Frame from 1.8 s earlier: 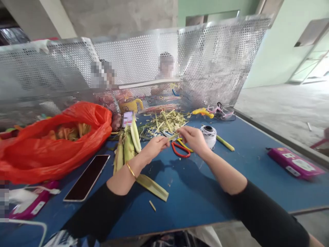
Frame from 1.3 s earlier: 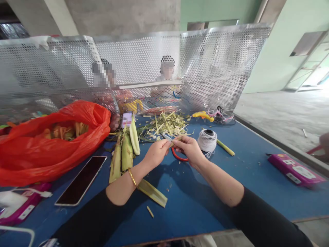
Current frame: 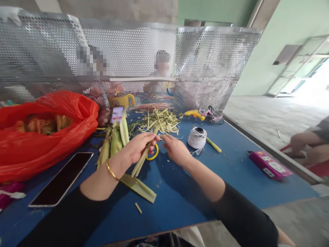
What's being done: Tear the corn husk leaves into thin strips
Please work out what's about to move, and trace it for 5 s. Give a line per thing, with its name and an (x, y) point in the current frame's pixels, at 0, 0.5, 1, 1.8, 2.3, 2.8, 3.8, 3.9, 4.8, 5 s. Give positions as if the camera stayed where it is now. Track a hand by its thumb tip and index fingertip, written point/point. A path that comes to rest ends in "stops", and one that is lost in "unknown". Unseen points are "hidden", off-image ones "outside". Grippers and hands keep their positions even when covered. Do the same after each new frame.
bunch of corn husk strips: (144, 154) (139, 167) (142, 169) (142, 170) (146, 174) (139, 170) (132, 160) stops
red and yellow scissors: (153, 149) (153, 149) (153, 149) (153, 149) (153, 149) (153, 149) (145, 148) (143, 146) (187, 178) (176, 174)
spool of white thread: (197, 138) (197, 138) (197, 138) (197, 138) (197, 138) (183, 145) (200, 138) stops
left hand: (157, 136)/(158, 140) (149, 144)/(150, 147) (153, 147)/(153, 152) (154, 149)/(154, 154) (160, 155)/(159, 159) (152, 149)/(152, 151) (142, 140)/(142, 141) (141, 139)/(142, 140) (141, 142)/(140, 141) (142, 142)/(142, 142)
right hand: (165, 145)/(157, 137) (185, 136)/(182, 142) (182, 137)/(181, 140) (177, 152)/(175, 155) (152, 180)/(154, 182) (177, 142)/(188, 138) (147, 150)/(151, 148) (142, 151)/(148, 146) (182, 165)/(183, 170) (172, 159)/(173, 167)

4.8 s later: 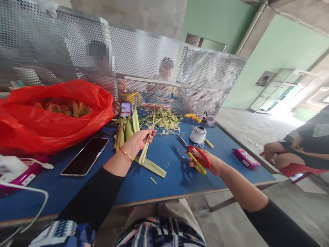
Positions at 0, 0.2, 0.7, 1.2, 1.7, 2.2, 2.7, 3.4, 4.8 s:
bunch of corn husk strips: (146, 146) (146, 147) (146, 147) (151, 148) (157, 153) (156, 151) (155, 151) (154, 150) (159, 136)
red and yellow scissors: (194, 155) (187, 152) (182, 148) (190, 150) stops
left hand: (153, 132)/(155, 131) (154, 133)/(156, 132) (155, 133)/(158, 134) (165, 133)/(164, 136) (171, 138)/(172, 143) (168, 137)/(169, 140) (167, 137)/(168, 139) (167, 138)/(167, 141) (163, 134)/(164, 139)
right hand: (189, 150)/(187, 155) (181, 145)/(180, 152) (177, 146)/(178, 147) (168, 129)/(166, 130) (169, 133)/(171, 138) (167, 133)/(166, 137) (167, 140)/(167, 140) (177, 130)/(176, 133) (169, 137)/(169, 141)

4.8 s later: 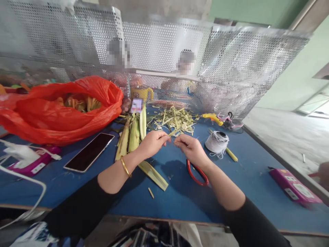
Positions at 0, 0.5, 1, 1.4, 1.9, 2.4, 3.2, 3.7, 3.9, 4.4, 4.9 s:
bunch of corn husk strips: (163, 139) (168, 138) (166, 154) (167, 137) (167, 152) (165, 137) (157, 154) (158, 158) (159, 159) (160, 160) (160, 164)
left hand: (169, 137)/(170, 144) (168, 139)/(166, 147) (171, 156)/(169, 162) (170, 137)/(169, 143) (170, 154)/(167, 160) (169, 136)/(169, 141) (171, 139)/(171, 141) (170, 137)/(171, 138) (170, 138)/(172, 138) (172, 139)/(173, 140) (174, 144)/(173, 143)
right hand: (177, 142)/(176, 147) (173, 143)/(174, 150) (175, 145)/(177, 149) (175, 141)/(175, 146) (173, 144)/(175, 149) (175, 143)/(174, 149) (175, 142)/(175, 147) (169, 143)/(173, 147) (169, 143)/(169, 146) (170, 143)/(173, 149) (173, 143)/(175, 146)

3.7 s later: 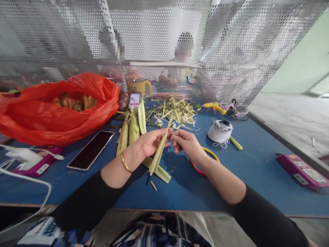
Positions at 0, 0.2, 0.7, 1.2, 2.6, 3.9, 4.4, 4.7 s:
bunch of corn husk strips: (159, 152) (160, 153) (162, 154) (161, 158) (161, 158) (163, 170) stops
left hand: (170, 130)/(171, 131) (170, 131)/(172, 130) (172, 132)/(173, 133) (174, 137)/(173, 136) (175, 135)/(173, 138) (178, 145)/(174, 147) stops
right hand: (169, 136)/(173, 140) (169, 137)/(169, 139) (170, 137)/(173, 142) (173, 136)/(176, 139) (176, 133)/(176, 140) (173, 139)/(174, 142) (174, 135)/(170, 135) (177, 142)/(172, 140)

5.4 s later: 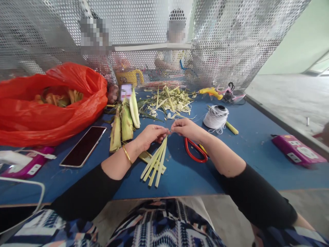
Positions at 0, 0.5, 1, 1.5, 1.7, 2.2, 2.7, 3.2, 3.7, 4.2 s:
bunch of corn husk strips: (157, 161) (157, 160) (157, 159) (157, 159) (157, 158) (152, 152) (152, 154) (154, 153) (154, 150) (150, 153)
left hand: (170, 130)/(170, 134) (169, 132)/(167, 131) (170, 131)/(167, 130) (169, 134)/(167, 131) (168, 134)/(168, 132) (165, 133)/(167, 132) (163, 131)/(165, 130) (165, 129)/(166, 129) (162, 126)/(163, 128) (158, 127)/(157, 131)
right hand: (172, 130)/(172, 132) (170, 128)/(173, 133) (169, 134)/(172, 135) (173, 129)/(170, 126) (172, 134)/(164, 127) (172, 134)/(166, 129) (172, 133)/(166, 130) (167, 133)/(165, 132) (171, 128)/(171, 130) (163, 130)/(166, 133)

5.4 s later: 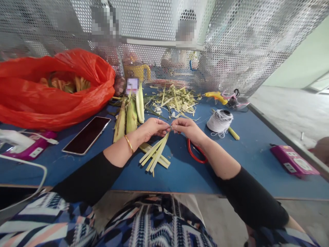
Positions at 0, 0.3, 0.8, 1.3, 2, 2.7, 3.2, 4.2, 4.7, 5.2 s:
bunch of corn husk strips: (157, 151) (157, 153) (157, 152) (158, 151) (156, 149) (157, 149) (157, 146) (158, 143) (158, 146) (156, 151)
left hand: (173, 127)/(169, 129) (175, 135)/(173, 133) (175, 129)/(171, 129) (172, 129)/(170, 127) (170, 129)/(170, 127) (170, 124)/(170, 126) (170, 124)/(170, 127) (166, 123)/(165, 126) (169, 121)/(167, 123) (168, 124)/(166, 127)
right hand: (172, 127)/(173, 129) (171, 126)/(172, 129) (174, 130)/(172, 132) (171, 131)/(175, 133) (174, 131)/(169, 126) (171, 128)/(169, 127) (172, 126)/(171, 127) (180, 122)/(179, 123) (172, 122)/(174, 125) (171, 127)/(173, 129)

